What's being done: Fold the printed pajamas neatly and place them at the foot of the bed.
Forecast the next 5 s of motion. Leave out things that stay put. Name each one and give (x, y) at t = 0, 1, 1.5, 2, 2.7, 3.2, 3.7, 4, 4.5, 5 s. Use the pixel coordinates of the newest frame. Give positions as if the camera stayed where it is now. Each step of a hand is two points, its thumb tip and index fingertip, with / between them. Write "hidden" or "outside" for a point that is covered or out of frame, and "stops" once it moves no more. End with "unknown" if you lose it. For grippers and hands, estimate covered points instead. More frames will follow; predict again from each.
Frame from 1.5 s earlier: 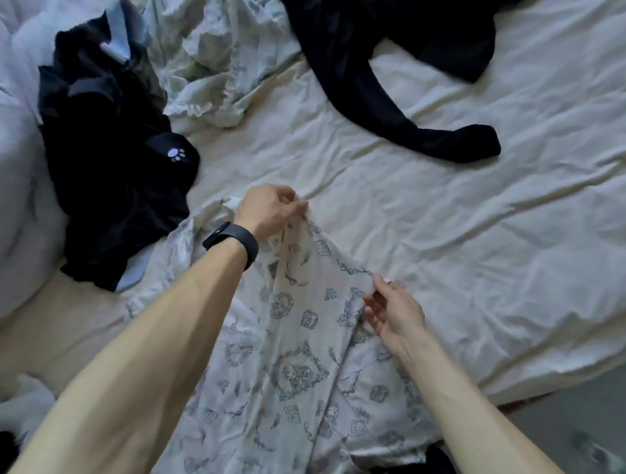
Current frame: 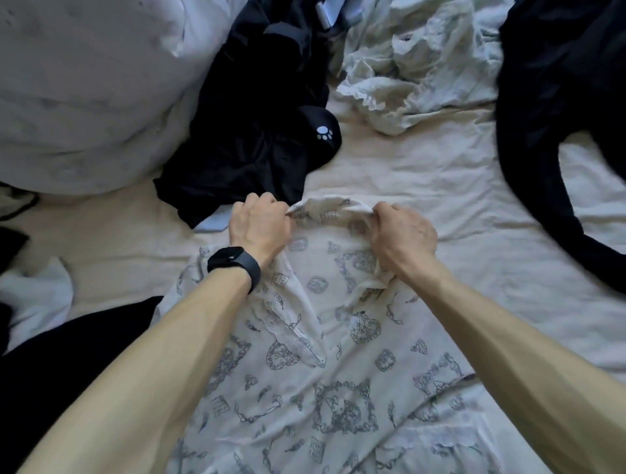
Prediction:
white printed pajama top: (328, 366) (311, 368) (304, 362) (310, 377) (310, 377) (230, 452) (231, 417) (220, 391) (188, 399) (180, 438)
left hand: (283, 212)/(284, 214) (289, 235)/(278, 240) (299, 259)/(294, 233) (313, 303)/(299, 261) outside outside outside outside outside outside
right hand: (372, 210)/(379, 216) (352, 246)/(372, 240) (344, 250)/(352, 222) (342, 304)/(358, 260) (251, 473)/(273, 397) (200, 444)/(215, 391) (173, 432)/(195, 402) (58, 354)/(69, 326) (32, 349)/(33, 322) outside/(31, 387)

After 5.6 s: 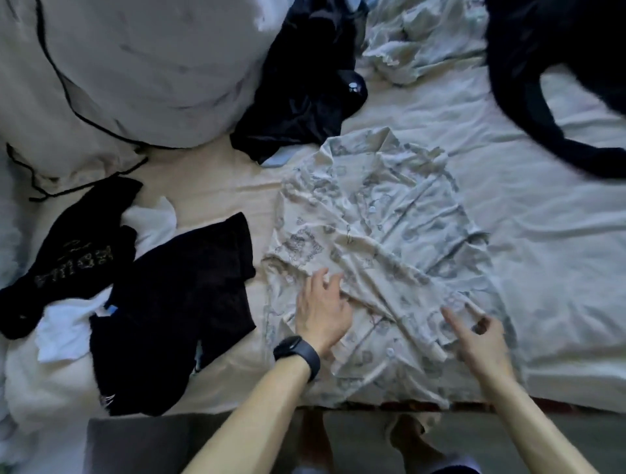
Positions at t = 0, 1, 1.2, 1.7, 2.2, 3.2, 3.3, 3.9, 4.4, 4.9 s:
white printed pajama top: (381, 274) (376, 264) (371, 263) (357, 266) (343, 254) (362, 259) (364, 261) (375, 272) stops
left hand: (346, 300)/(341, 272) (289, 285)/(294, 263) (290, 278)/(292, 260) (268, 257)/(271, 246) (275, 238)/(261, 233) (432, 332)/(428, 359) (430, 335)/(426, 354) (431, 335)/(429, 345) (409, 319)/(381, 282) (305, 391)/(266, 384)
right hand: (439, 304)/(459, 313) (482, 309)/(477, 318) (466, 310)/(483, 309) (280, 180)/(305, 177) (283, 161)/(291, 158) (463, 300)/(472, 318) (472, 297)/(475, 311) (473, 308)/(471, 319) (416, 311)/(422, 279) (494, 369)/(532, 362)

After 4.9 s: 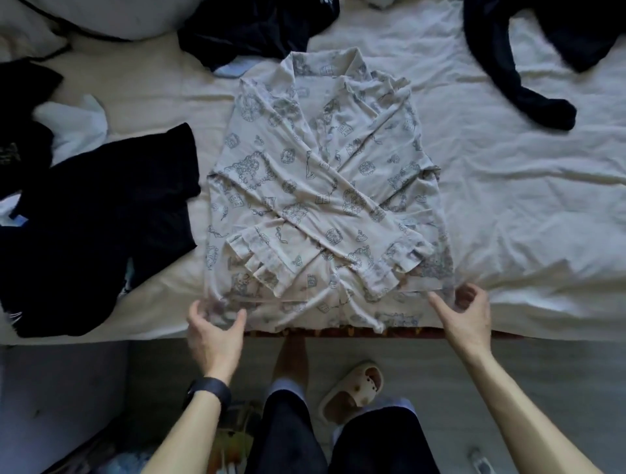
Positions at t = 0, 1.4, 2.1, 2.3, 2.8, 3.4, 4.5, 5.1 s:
white printed pajama top: (328, 200) (340, 312) (328, 198) (327, 199) (330, 186) (330, 189) (325, 183) (322, 186)
left hand: (246, 311)/(204, 305) (173, 432)/(171, 411) (228, 135)/(216, 134) (229, 149)/(207, 148) (258, 130)/(236, 112) (289, 113)/(278, 116) (208, 243)/(213, 250) (315, 218)/(295, 189)
right hand: (427, 290)/(461, 288) (521, 430)/(523, 411) (419, 114)/(433, 134) (418, 136)/(440, 147) (392, 113)/(407, 97) (358, 112)/(372, 117) (439, 229)/(442, 233) (335, 207)/(347, 175)

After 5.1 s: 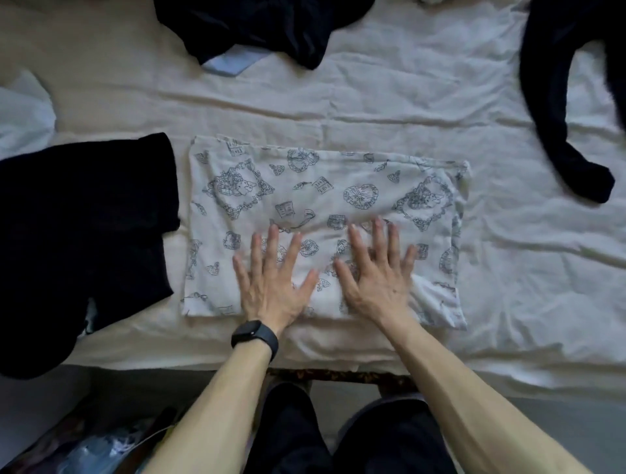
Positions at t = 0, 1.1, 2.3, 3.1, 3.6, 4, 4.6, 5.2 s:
white printed pajama top: (326, 235) (375, 241) (257, 243) (249, 231) (257, 230) (259, 220) (261, 230) (261, 230)
left hand: (314, 273)/(294, 234) (460, 308)/(454, 292) (213, 302)/(212, 306) (199, 309)/(182, 295) (279, 226)/(295, 194) (297, 309)/(311, 264) (262, 258)/(259, 216) (254, 201)/(253, 162)
right hand: (338, 263)/(355, 225) (492, 252)/(484, 248) (238, 171)/(246, 154) (227, 207)/(226, 199) (278, 285)/(308, 279) (300, 318)/(322, 298) (316, 277)/(338, 254) (274, 255)/(304, 220)

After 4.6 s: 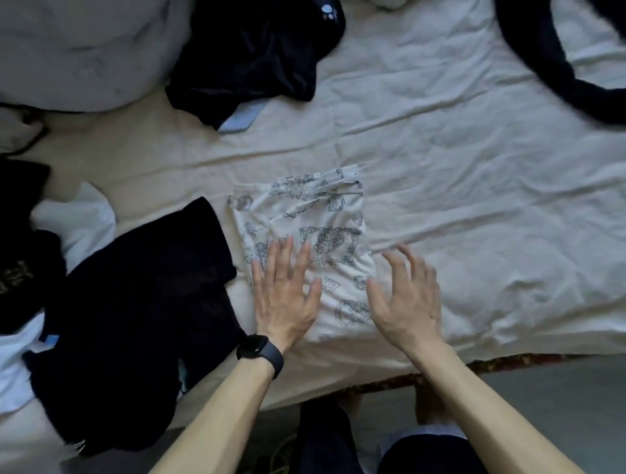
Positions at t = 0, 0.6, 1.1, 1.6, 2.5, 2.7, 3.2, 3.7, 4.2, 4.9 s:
white printed pajama top: (308, 254) (308, 254) (306, 257) (313, 270) (358, 385) (354, 356) (346, 327) (344, 332) (372, 354) hidden
left hand: (318, 279)/(304, 241) (294, 230)/(283, 196) (279, 318)/(246, 313) (280, 335)/(271, 344) (303, 422)/(312, 412) (298, 359)/(297, 358) (281, 311)/(271, 323) (282, 313)/(281, 329) (276, 314)/(275, 329) unknown
right hand: (375, 282)/(388, 255) (327, 273)/(345, 233) (357, 314)/(371, 311) (378, 315)/(385, 321) (440, 395)/(434, 393) (413, 343)/(420, 346) (388, 280)/(405, 292) (382, 290)/(387, 292) (460, 308)/(453, 308) unknown

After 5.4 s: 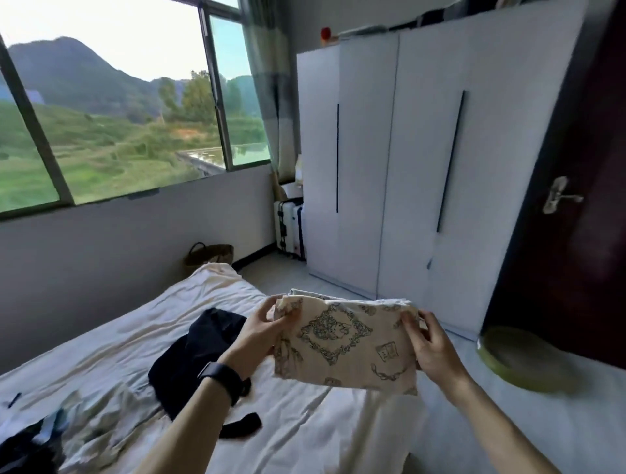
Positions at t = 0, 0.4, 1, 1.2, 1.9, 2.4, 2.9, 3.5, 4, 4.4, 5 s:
white printed pajama top: (345, 342) (417, 280) (449, 243) (430, 245) (394, 265) (375, 288) (341, 327) (334, 348) (332, 359) stops
left hand: (298, 317)/(295, 305) (383, 246)/(380, 237) (426, 218)/(424, 211) (409, 224)/(406, 219) (381, 249)/(377, 251) (373, 285)/(372, 287) (349, 330)/(354, 333) (333, 330)/(327, 342) (331, 341)/(324, 355) (330, 347)/(322, 361) (333, 335)/(322, 347)
right hand: (404, 310)/(399, 311) (475, 252)/(471, 251) (492, 214)/(488, 214) (465, 212)/(462, 215) (404, 234)/(400, 237) (365, 257)/(363, 261) (315, 303)/(318, 306) (307, 330)/(304, 335) (318, 345)/(309, 355) (317, 350)/(305, 360) (318, 332)/(309, 341)

